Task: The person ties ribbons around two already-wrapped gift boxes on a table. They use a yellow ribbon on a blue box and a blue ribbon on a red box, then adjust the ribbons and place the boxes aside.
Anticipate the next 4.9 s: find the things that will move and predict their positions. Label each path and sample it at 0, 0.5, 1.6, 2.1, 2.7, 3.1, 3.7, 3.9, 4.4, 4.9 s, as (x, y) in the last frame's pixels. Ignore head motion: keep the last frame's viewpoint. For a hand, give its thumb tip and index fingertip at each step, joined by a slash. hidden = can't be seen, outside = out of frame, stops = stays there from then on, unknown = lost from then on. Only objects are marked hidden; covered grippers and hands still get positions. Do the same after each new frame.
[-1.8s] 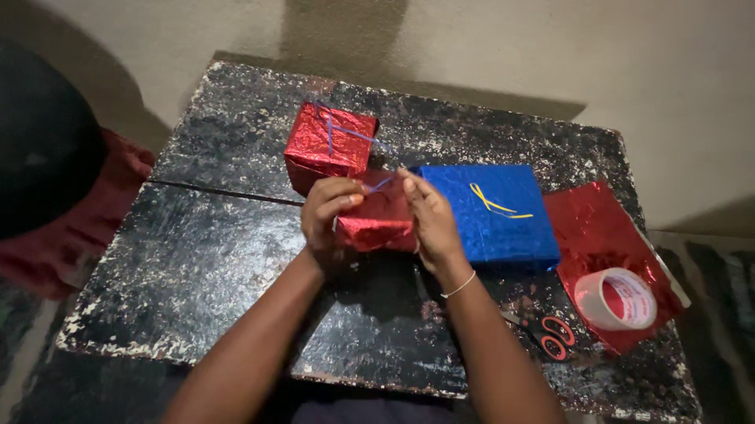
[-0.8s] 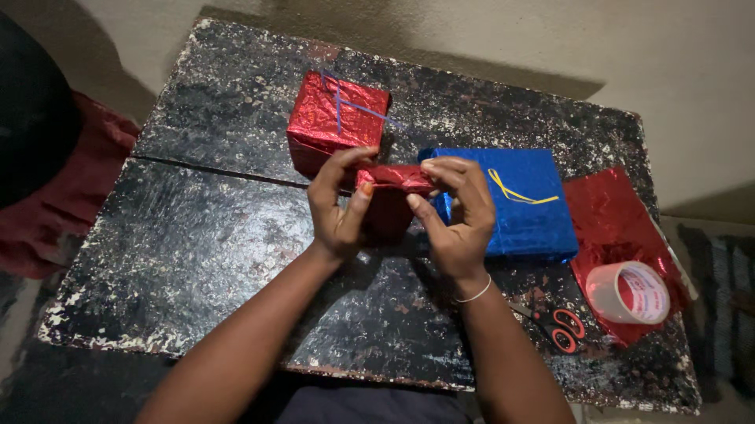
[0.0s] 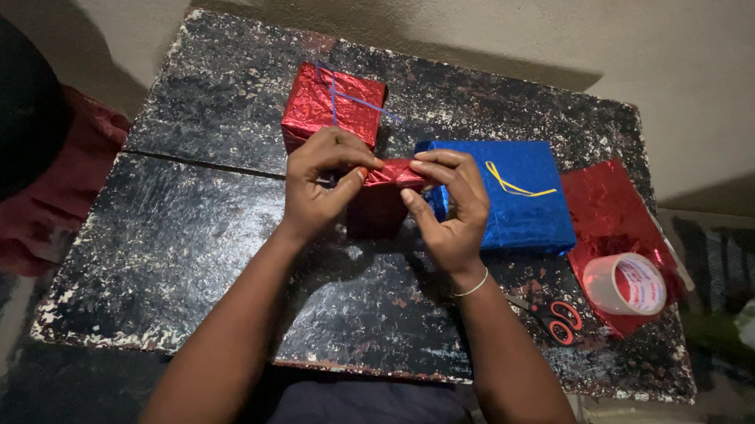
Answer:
flat red foil-wrapped gift box: (385, 192) (387, 194) (386, 183) (390, 188) (390, 188) (389, 186) (397, 182) (398, 181) (400, 183) (372, 176)
left hand: (361, 175)/(373, 163) (371, 185)/(376, 169) (407, 197)/(382, 166) (408, 199)/(387, 173) (408, 200)/(383, 173) (408, 199)/(385, 172) (409, 195)/(388, 168) (410, 196)/(389, 171) (412, 198)/(390, 174) (381, 184)/(356, 166)
right hand: (405, 189)/(415, 166) (406, 192)/(418, 165) (412, 190)/(412, 174) (413, 192)/(420, 182) (428, 181)/(428, 173) (423, 178)/(424, 173) (456, 163)/(452, 158) (461, 162)/(454, 156) (464, 162)/(457, 155) (496, 150)/(492, 146)

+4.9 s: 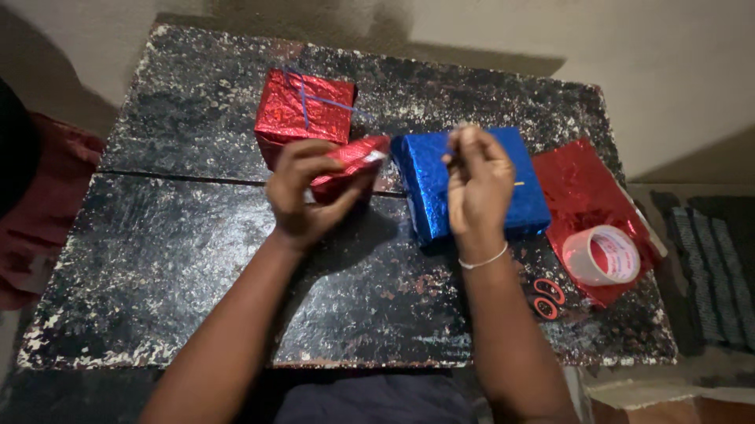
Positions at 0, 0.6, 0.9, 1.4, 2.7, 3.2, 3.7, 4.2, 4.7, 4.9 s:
flat red foil-wrapped gift box: (348, 167) (304, 152) (312, 156) (323, 164) (373, 181) (369, 181) (366, 177) (368, 175) (373, 187) (374, 180)
left hand: (359, 175)/(330, 158) (295, 124)/(258, 116) (309, 130)/(275, 121) (330, 145)/(292, 129) (357, 177)/(351, 142) (337, 160)/(346, 139) (356, 170)/(331, 137) (355, 174)/(346, 140) (363, 188)/(365, 161) (364, 187)/(365, 158)
right hand: (468, 131)/(463, 128) (369, 206)/(369, 203) (361, 223)/(363, 223) (381, 192)/(376, 178) (387, 183)/(399, 140) (391, 181)/(398, 141) (382, 178)/(394, 139) (394, 172)/(401, 147) (409, 164)/(399, 147) (399, 170)/(396, 151)

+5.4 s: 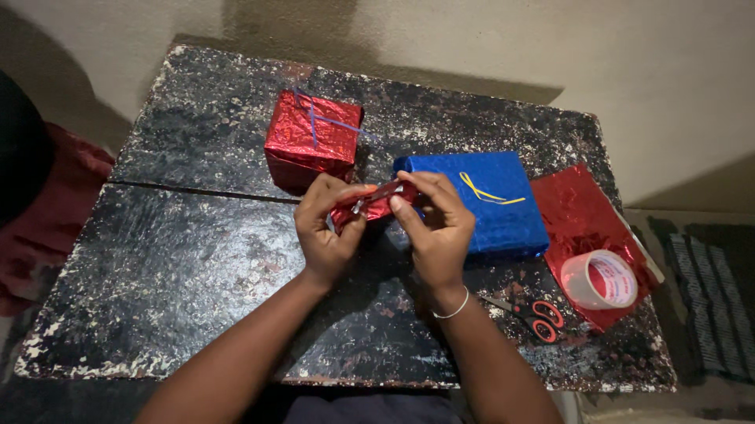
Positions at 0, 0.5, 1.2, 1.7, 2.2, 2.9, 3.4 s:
left hand: (364, 209)/(366, 186) (365, 213)/(369, 189) (370, 205)/(363, 189) (366, 206)/(364, 193) (362, 211)/(364, 184) (355, 204)/(357, 192) (350, 196)/(355, 188)
right hand: (397, 200)/(401, 178) (401, 198)/(402, 188) (399, 204)/(402, 189) (391, 207)/(388, 190) (402, 207)/(394, 198) (407, 206)/(399, 192) (377, 213)/(386, 196)

